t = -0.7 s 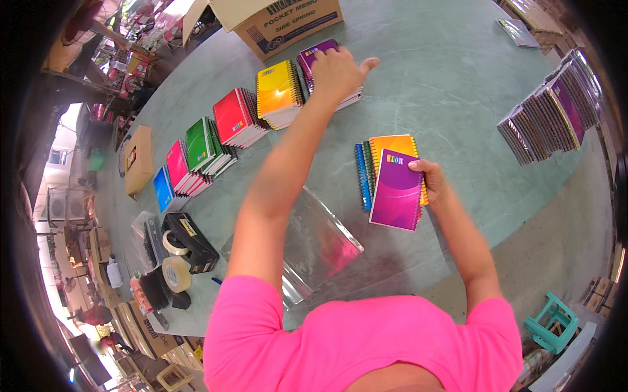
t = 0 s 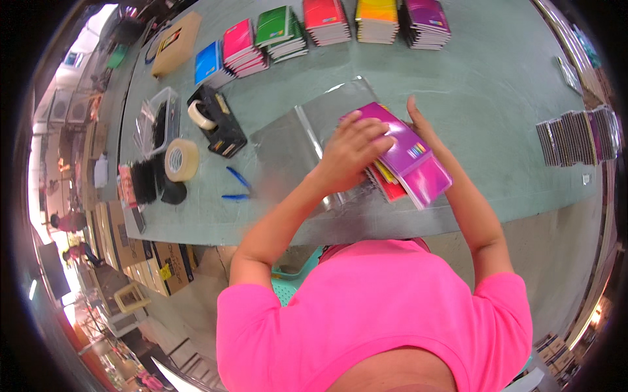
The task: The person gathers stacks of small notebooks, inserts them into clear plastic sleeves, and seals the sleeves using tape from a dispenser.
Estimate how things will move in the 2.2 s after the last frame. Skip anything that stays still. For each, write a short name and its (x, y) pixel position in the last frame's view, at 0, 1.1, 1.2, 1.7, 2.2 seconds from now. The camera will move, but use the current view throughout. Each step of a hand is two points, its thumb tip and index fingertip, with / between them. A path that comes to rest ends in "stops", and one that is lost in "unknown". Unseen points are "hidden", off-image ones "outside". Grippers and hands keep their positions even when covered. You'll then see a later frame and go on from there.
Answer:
stack of small spiral notebooks: (404, 169) (335, 165) (336, 165) (341, 159) (326, 145)
left hand: (376, 160)/(392, 139) (341, 180)/(309, 153) (343, 180)/(313, 150) (341, 180)/(311, 149) (338, 163)/(322, 152)
right hand: (399, 110)/(374, 129) (328, 191)/(337, 142) (329, 189)/(340, 143) (334, 184)/(343, 143) (320, 150)/(349, 142)

